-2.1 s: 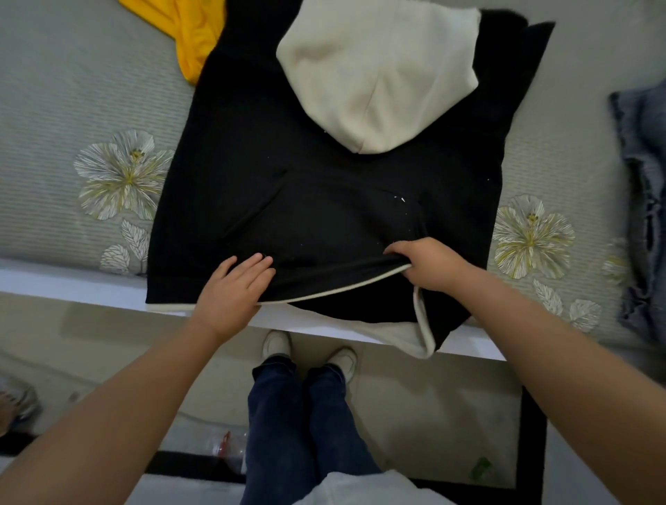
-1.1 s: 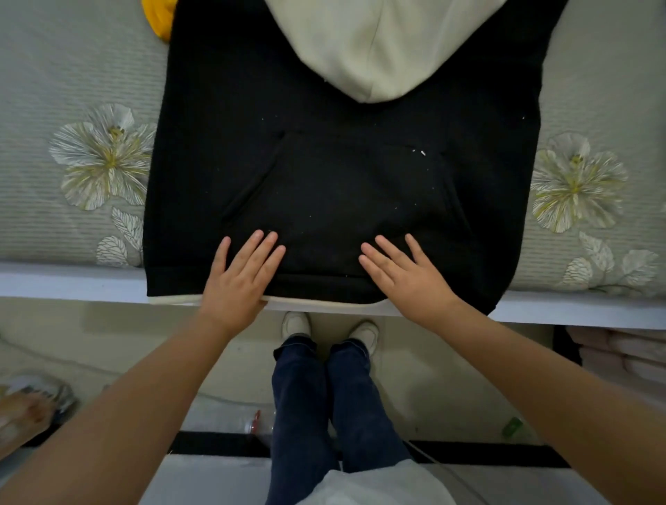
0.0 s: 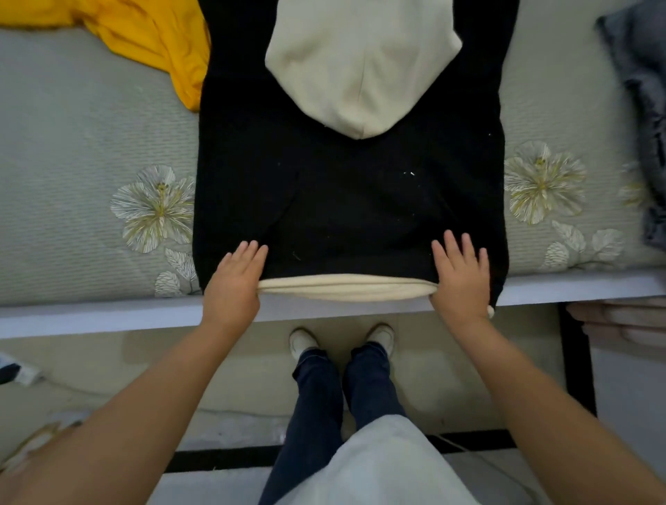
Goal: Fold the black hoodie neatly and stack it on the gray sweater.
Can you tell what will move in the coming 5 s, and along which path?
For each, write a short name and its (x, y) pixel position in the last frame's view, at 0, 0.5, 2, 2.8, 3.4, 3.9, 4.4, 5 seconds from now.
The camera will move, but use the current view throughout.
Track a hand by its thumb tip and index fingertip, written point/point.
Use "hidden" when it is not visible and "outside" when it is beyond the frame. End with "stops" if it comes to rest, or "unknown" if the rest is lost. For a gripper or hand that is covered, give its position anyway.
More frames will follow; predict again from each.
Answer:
black hoodie with cream hood: (352, 146) (323, 184) outside outside (333, 70) (437, 120) (472, 131) (546, 167)
left hand: (239, 283)/(257, 239) (223, 322)/(244, 320) (313, 102)/(290, 83) (225, 106)/(204, 68) (212, 170)/(232, 137) (309, 160)/(339, 150) (322, 122)/(352, 95) (404, 183)/(436, 162)
right hand: (452, 292)/(444, 249) (451, 322)/(444, 333) (423, 92)/(427, 82) (293, 197)/(292, 123) (389, 227)/(349, 202) (412, 189)/(436, 176) (372, 235)/(405, 198) (464, 330)/(490, 289)

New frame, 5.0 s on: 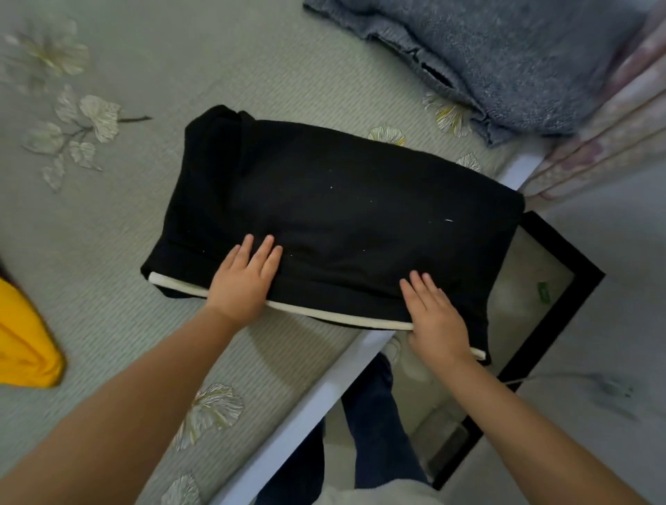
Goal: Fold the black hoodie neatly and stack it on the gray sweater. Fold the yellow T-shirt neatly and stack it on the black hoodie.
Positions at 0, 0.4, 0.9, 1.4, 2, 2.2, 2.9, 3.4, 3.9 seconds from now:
black hoodie with cream hood: (338, 224) outside hidden outside outside stops
yellow T-shirt: (23, 344) (23, 344) (23, 344) (23, 344) (23, 344) (23, 344) (23, 344) outside outside
left hand: (266, 275)/(276, 234) (295, 105)/(302, 34) outside (450, 9)/outside outside (252, 54)/(197, 17) outside outside outside/(2, 492)
right hand: (422, 347)/(411, 294) (535, 156)/(528, 86) outside (482, 71)/(493, 32) (453, 40)/outside (309, 12)/outside outside outside (49, 380)/(67, 375)

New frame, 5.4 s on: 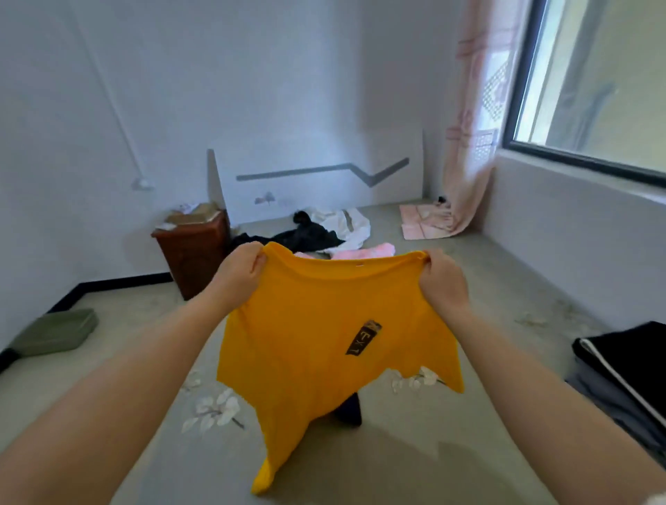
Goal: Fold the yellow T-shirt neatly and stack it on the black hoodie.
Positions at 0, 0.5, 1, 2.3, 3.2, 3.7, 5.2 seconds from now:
yellow T-shirt: (333, 333) (325, 395) outside (336, 493) outside outside outside
left hand: (261, 252)/(260, 267) (109, 338)/(108, 349) (62, 371)/(60, 376) (276, 372)/(264, 362) (208, 427)/(198, 420) (203, 445)/(186, 453) (308, 467)/(299, 455)
right hand: (431, 259)/(423, 254) (460, 313)/(460, 309) (439, 315)/(441, 313) (350, 347)/(354, 344) (270, 430)/(275, 412) (270, 429)/(277, 413) (414, 434)/(431, 451)

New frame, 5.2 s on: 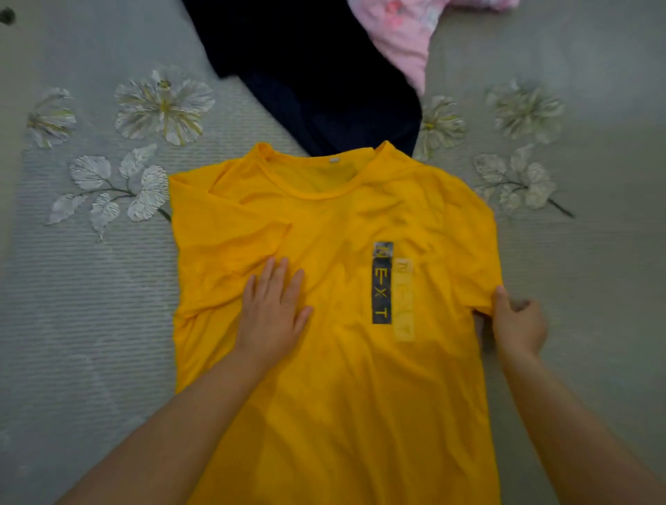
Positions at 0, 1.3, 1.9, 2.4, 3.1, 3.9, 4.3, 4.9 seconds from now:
yellow T-shirt: (333, 359) (328, 356) (333, 368) (327, 401) (340, 407) (347, 426) (336, 406) (344, 450)
left hand: (312, 314)/(294, 285) (321, 298)/(299, 275) (325, 382)/(294, 342) outside outside outside outside outside
right hand: (499, 287)/(512, 309) (411, 304)/(422, 268) (442, 451)/(443, 408) outside outside outside outside outside

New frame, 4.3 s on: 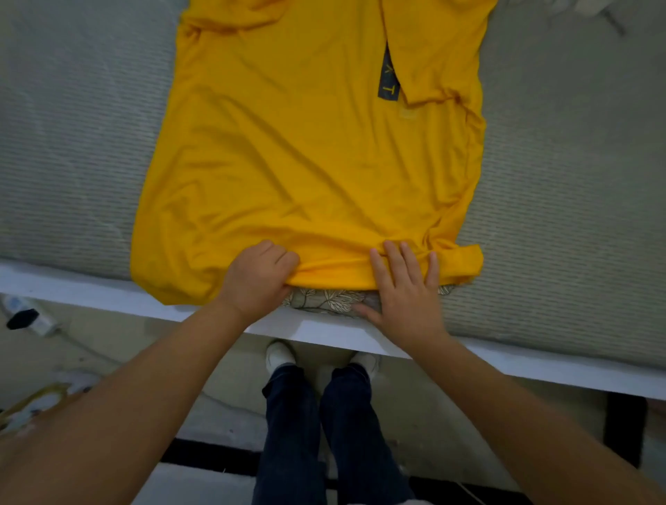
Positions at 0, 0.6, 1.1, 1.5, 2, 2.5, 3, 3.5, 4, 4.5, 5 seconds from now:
yellow T-shirt: (317, 125) (314, 132) (304, 199) (321, 122) (346, 68) (351, 63) (349, 79) (356, 79) (354, 70) (348, 79) (347, 76)
left hand: (284, 277)/(283, 273) (150, 302)/(184, 277) (123, 340)/(162, 311) (105, 71)/(129, 54) outside outside outside/(201, 2) outside (173, 99)/(180, 115) (158, 106)/(159, 122) (204, 110)/(200, 99)
right hand: (358, 315)/(380, 261) (455, 310)/(446, 290) (440, 468)/(432, 434) (554, 197)/(568, 143) (538, 48)/(531, 48) outside (392, 58)/(408, 60) (393, 61)/(409, 58) (369, 85)/(388, 74) (377, 156)/(390, 169) (438, 162)/(482, 166)

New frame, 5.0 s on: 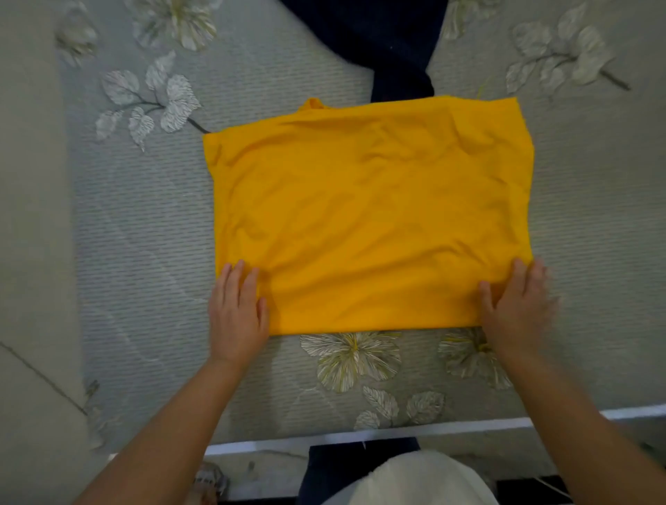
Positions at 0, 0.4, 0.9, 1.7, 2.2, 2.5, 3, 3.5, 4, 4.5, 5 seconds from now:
yellow T-shirt: (375, 221) (361, 212) (416, 233) (439, 258) (402, 258) (406, 253) (419, 250) outside outside outside outside
left hand: (262, 296)/(251, 278) (418, 225)/(439, 197) (508, 168)/(518, 166) (387, 210)/(383, 209) (292, 262)/(291, 257) (307, 299)/(355, 245) (339, 245)/(347, 234) outside outside outside outside
right hand: (478, 277)/(517, 262) (503, 276)/(518, 284) (511, 275)/(510, 282) (472, 339)/(467, 326) (394, 374)/(389, 358) (344, 353)/(395, 317) (408, 364)/(426, 327) outside outside outside outside

